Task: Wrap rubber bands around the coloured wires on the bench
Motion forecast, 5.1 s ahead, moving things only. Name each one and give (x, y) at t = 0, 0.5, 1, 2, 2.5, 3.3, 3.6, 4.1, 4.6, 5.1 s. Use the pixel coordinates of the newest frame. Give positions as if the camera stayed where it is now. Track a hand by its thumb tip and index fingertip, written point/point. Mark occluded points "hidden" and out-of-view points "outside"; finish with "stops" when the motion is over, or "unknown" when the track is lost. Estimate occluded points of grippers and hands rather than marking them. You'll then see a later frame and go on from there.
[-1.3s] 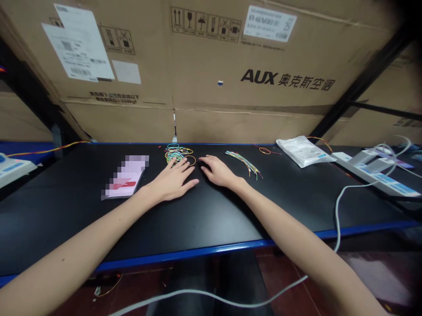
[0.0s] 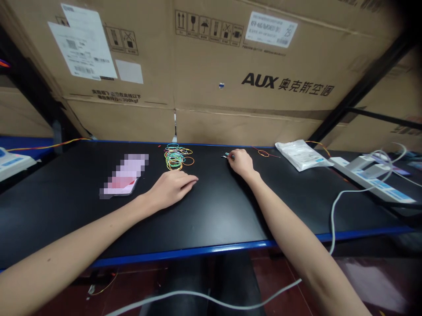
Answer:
thin yellow-green wire: hidden hidden (230, 158) (187, 165) (180, 157) (192, 172) (195, 164) (195, 165) (195, 171) (188, 165)
left hand: (194, 183)/(199, 182) (192, 180)/(196, 180) (193, 181)/(197, 180) (186, 162)/(187, 164) (188, 160)/(186, 161) (184, 157)/(184, 158) (192, 167)/(192, 165) (197, 172)/(200, 177) (198, 174)/(199, 181) (192, 167)/(195, 172)
right hand: (230, 157)/(228, 159) (236, 149)/(234, 150) (238, 133)/(237, 137) (193, 167)/(193, 170) (191, 169)/(191, 173) (204, 163)/(206, 163) (206, 156)/(207, 155) (194, 165)/(194, 166) (203, 152)/(203, 154) (200, 155)/(201, 156)

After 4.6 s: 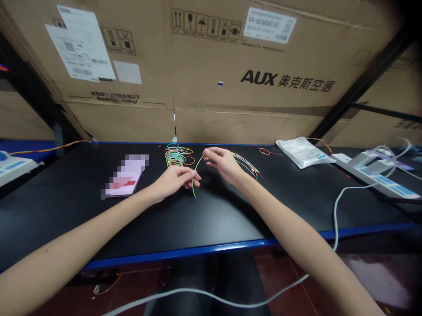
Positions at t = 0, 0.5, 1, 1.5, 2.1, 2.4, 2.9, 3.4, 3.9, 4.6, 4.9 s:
thin yellow-green wire: (195, 170) (189, 165) (190, 166) (182, 177) (179, 176) (181, 174) (179, 173) (189, 177) (200, 159) (205, 162) (194, 160)
left hand: (199, 174)/(200, 181) (192, 167)/(196, 172) (192, 167)/(196, 174) (194, 167)/(199, 171) (192, 167)/(196, 174) (191, 165)/(194, 172) (192, 166)/(195, 170) (194, 168)/(196, 171) (191, 175)/(199, 161) (198, 180)/(203, 179) (186, 155)/(189, 156)
right hand: (203, 152)/(204, 153) (200, 155)/(201, 155) (203, 150)/(204, 153) (193, 163)/(194, 162) (194, 165)/(194, 163) (194, 164)/(193, 157) (198, 160)/(196, 161) (199, 158)/(198, 159) (217, 140)/(216, 144) (213, 144)/(213, 148) (206, 150)/(206, 150)

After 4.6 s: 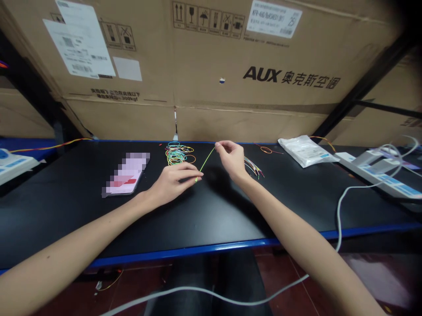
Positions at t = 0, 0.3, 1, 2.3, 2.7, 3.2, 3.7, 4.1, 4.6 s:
thin yellow-green wire: (206, 161) (195, 158) (184, 159) (194, 169) (196, 168) (203, 170) (197, 174) (197, 175) (196, 178)
left hand: (199, 179)/(205, 178) (187, 153)/(190, 154) (173, 147)/(176, 148) (184, 154)/(188, 155) (188, 156)/(193, 160) (193, 161)/(197, 169) (189, 167)/(189, 177) (193, 173)/(190, 181) (192, 174)/(191, 182)
right hand: (215, 142)/(215, 147) (207, 148)/(208, 148) (201, 165)/(196, 155) (200, 161)/(197, 167) (204, 155)/(198, 148) (207, 152)/(205, 144) (202, 162)/(191, 164) (200, 166)/(191, 168) (203, 169)/(195, 174)

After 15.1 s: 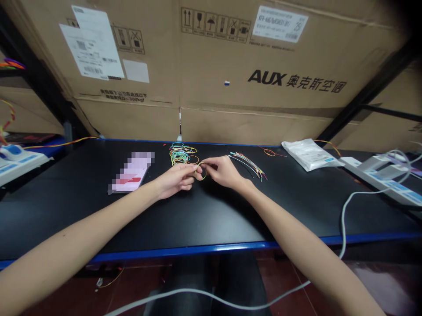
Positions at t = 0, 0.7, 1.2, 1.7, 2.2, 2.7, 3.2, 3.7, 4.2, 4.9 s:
right hand: (204, 166)/(199, 170) (206, 166)/(200, 170) (205, 161)/(202, 166) (205, 162)/(202, 169) (206, 162)/(204, 169) (205, 163)/(203, 171) (206, 163)/(203, 170) (205, 162)/(204, 170) (204, 164)/(202, 171) (209, 162)/(207, 169)

